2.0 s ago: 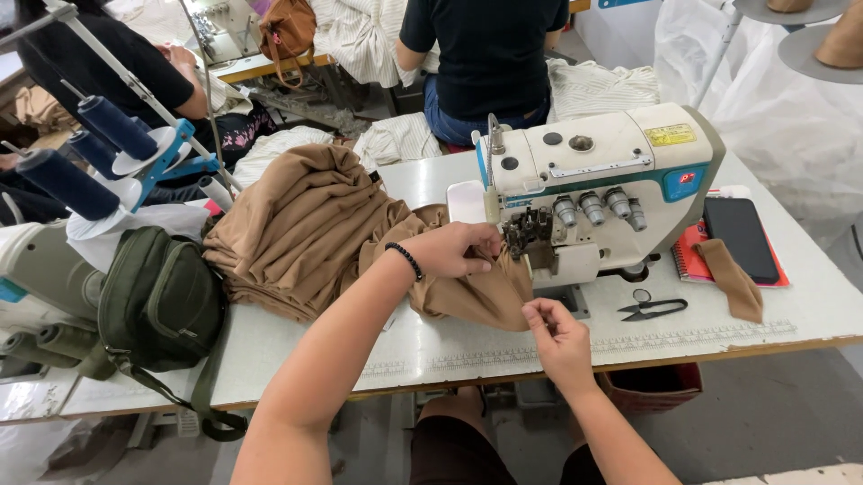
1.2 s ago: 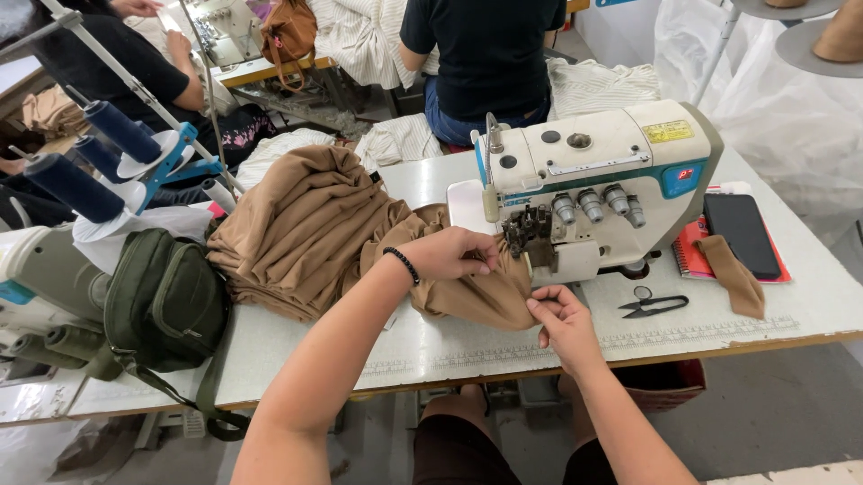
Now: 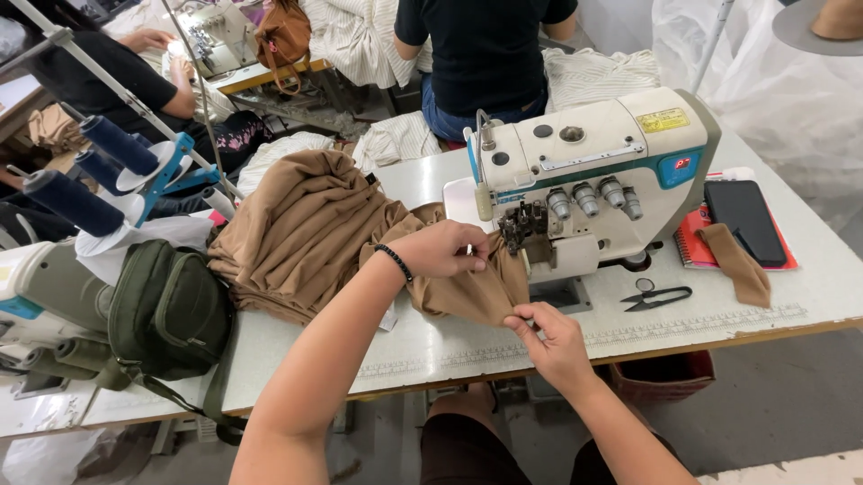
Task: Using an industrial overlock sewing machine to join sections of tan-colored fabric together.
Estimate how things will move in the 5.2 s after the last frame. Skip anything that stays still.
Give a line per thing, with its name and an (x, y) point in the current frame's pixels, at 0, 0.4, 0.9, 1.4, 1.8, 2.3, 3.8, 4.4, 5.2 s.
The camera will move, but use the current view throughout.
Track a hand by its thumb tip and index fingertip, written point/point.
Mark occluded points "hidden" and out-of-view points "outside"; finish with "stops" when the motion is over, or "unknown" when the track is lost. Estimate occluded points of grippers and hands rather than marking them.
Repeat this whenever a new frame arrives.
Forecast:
tan fabric garment: (456, 284) (458, 286) (452, 282) (460, 276) (462, 281) (470, 296) (445, 272) stops
left hand: (487, 266)/(479, 260) (498, 268)/(491, 263) (493, 266)/(484, 261) (471, 266)/(468, 257) (486, 267)/(483, 257) (480, 289)/(477, 280) (518, 363)/(514, 360) (520, 365)/(517, 363) (532, 329)/(524, 317)
right hand: (504, 320)/(509, 319) (514, 317)/(517, 314) (507, 320)/(513, 319) (506, 305)/(516, 306) (500, 326)/(511, 330) (525, 338)/(534, 336) (525, 284)/(543, 280) (525, 284)/(544, 280) (525, 293)/(542, 289)

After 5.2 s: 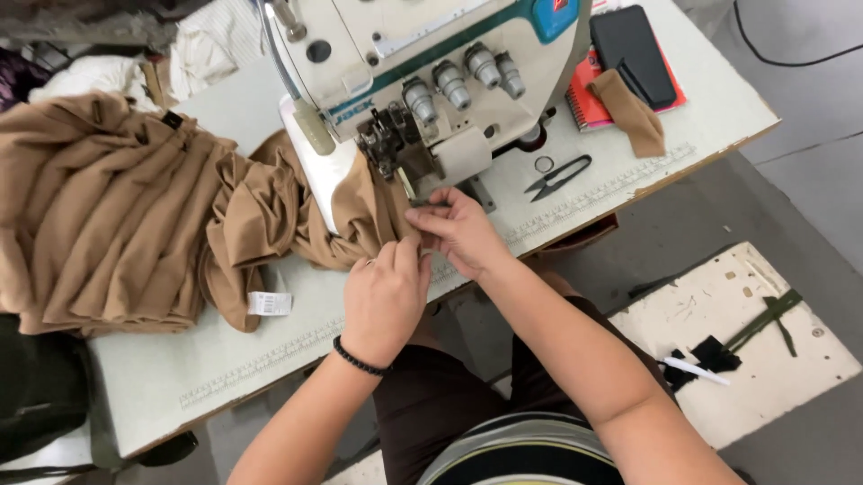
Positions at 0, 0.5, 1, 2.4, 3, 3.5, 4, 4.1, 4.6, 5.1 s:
tan fabric garment: (299, 220) (289, 214) (292, 224) (265, 223) (261, 228) (284, 211) (295, 226) (304, 228) (292, 277) (281, 286)
black thread snips: (558, 178) (558, 178) (558, 178) (542, 185) hidden hidden (545, 188) stops
left hand: (425, 258)/(413, 247) (390, 244)/(393, 245) (426, 263)/(413, 266) (375, 185)/(381, 190) (365, 209)/(354, 202) (386, 193)/(381, 186) (428, 301)/(422, 290) (428, 315)/(414, 303) (385, 289)/(393, 268) (346, 281)/(367, 284)
right hand: (411, 214)/(430, 203) (414, 206)/(430, 192) (410, 215)/(439, 197) (529, 189)/(531, 163) (410, 195)/(400, 161) unknown

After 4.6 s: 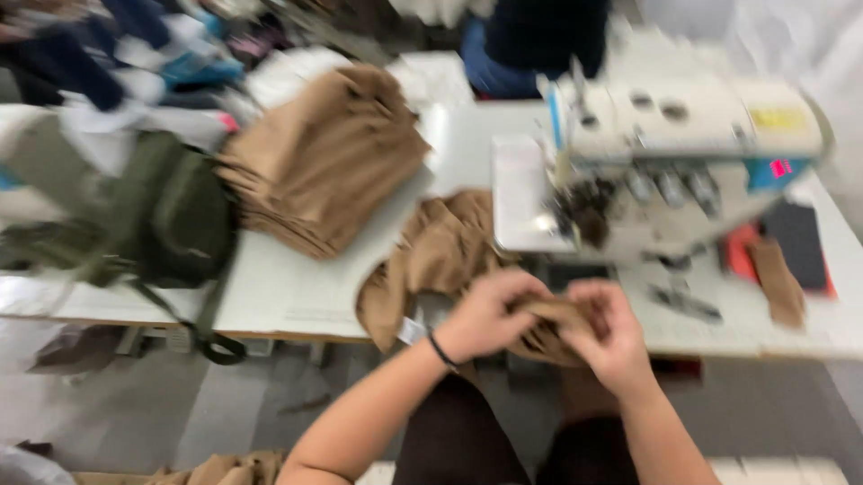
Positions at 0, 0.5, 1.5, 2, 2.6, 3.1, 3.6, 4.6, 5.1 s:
tan fabric garment: (452, 263) (457, 263) (456, 240) (473, 221) (460, 282) (427, 284) (424, 278) (494, 256) (470, 259)
left hand: (530, 311)/(548, 297) (508, 286)/(519, 298) (399, 42)/(419, 45) (398, 65)/(402, 27) (453, 225)/(436, 171) (400, 336)/(321, 329) (358, 214)/(374, 224) (393, 124)/(347, 99) (438, 258)/(434, 233)
right hand: (563, 324)/(575, 294) (560, 299)/(546, 313) (461, 319)/(480, 290) (402, 318)/(406, 296) (570, 299)/(566, 288) (538, 336)/(528, 325) (525, 339)/(513, 295) (599, 286)/(604, 271) (539, 304)/(554, 288)

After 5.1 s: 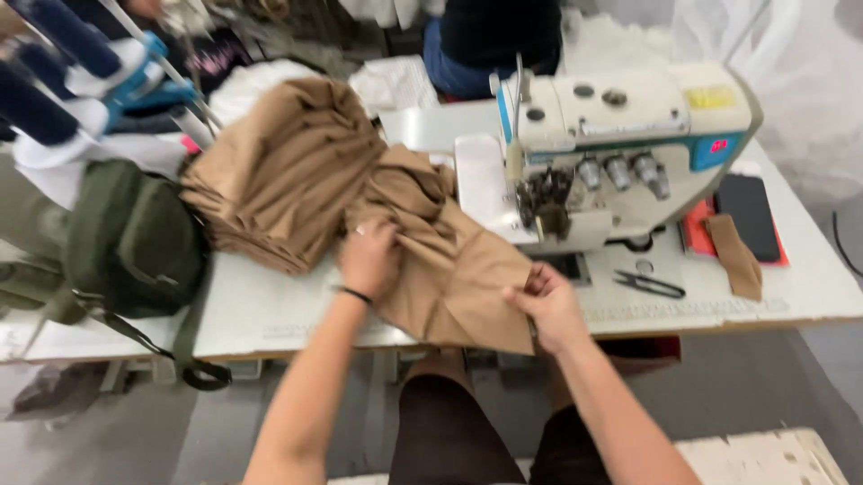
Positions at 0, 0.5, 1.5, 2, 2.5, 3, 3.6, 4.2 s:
tan fabric garment: (438, 256) (406, 246) (408, 240) (411, 236) (441, 253) (431, 220) (436, 217) (438, 235)
small tan fabric cuff: (736, 256) (736, 256) (736, 256) (736, 256) (736, 256) (736, 256) (712, 229) (598, 305)
left hand: (408, 258)/(402, 233) (487, 286)/(485, 283) (442, 274)/(449, 263) (482, 240)/(481, 238) (484, 212)/(481, 205) (502, 213)/(501, 207) (521, 247)/(520, 235) (574, 295)/(563, 238)
right hand: (508, 292)/(521, 275) (491, 277)/(501, 271) (521, 292)/(508, 287) (587, 276)/(581, 272) (513, 274)/(523, 262) (525, 258)/(525, 228) (728, 204)/(723, 208) (611, 248)/(599, 248)

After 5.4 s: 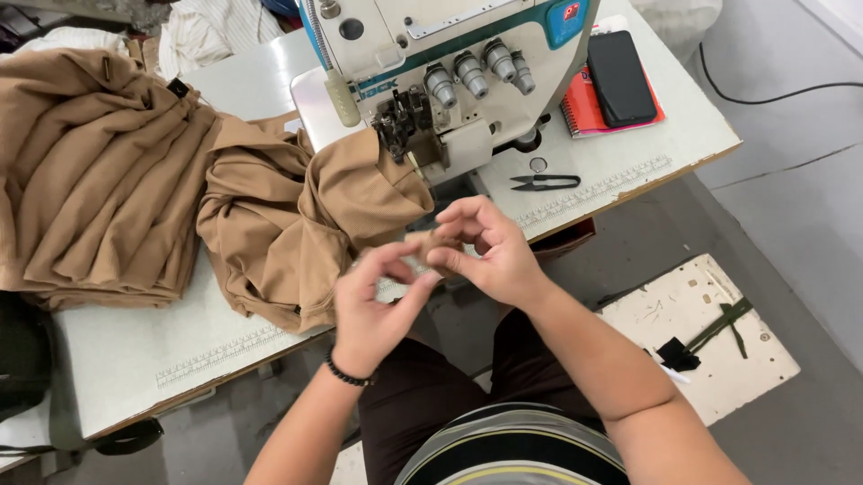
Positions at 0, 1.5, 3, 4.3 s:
tan fabric garment: (297, 216) (295, 197) (288, 206) (290, 209)
small tan fabric cuff: (429, 252) (411, 220) (408, 249) (409, 248)
left hand: (429, 273)/(414, 238) (395, 218)/(399, 212) (397, 244)/(392, 242) (398, 228)/(392, 233)
right hand: (431, 259)/(440, 220) (413, 206)/(430, 194) (407, 258)/(433, 245) (423, 233)/(412, 235)

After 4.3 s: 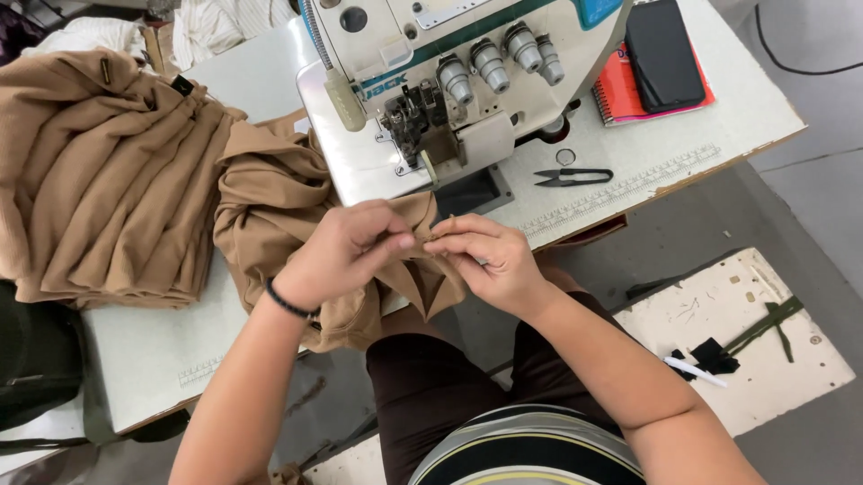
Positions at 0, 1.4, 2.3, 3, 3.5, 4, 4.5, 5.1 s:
tan fabric garment: (297, 229) (291, 241) (313, 226) (298, 232) (275, 229) (285, 235) (308, 256) (296, 231)
small tan fabric cuff: (425, 263) (402, 252) (402, 177) (401, 175) (393, 171) (386, 166) (395, 186) (404, 208)
left hand: (413, 242)/(406, 246) (385, 230)/(367, 215) (384, 139)/(358, 127) (374, 117)/(360, 90) (388, 193)/(375, 189) (360, 163)/(358, 149) (363, 213)/(370, 153) (384, 212)/(377, 190)
right hand: (440, 246)/(429, 249) (414, 239)/(402, 230) (421, 170)/(443, 165) (418, 166)/(441, 162) (415, 188)/(407, 159) (403, 160)/(395, 161) (387, 191)/(386, 172) (413, 266)/(405, 258)

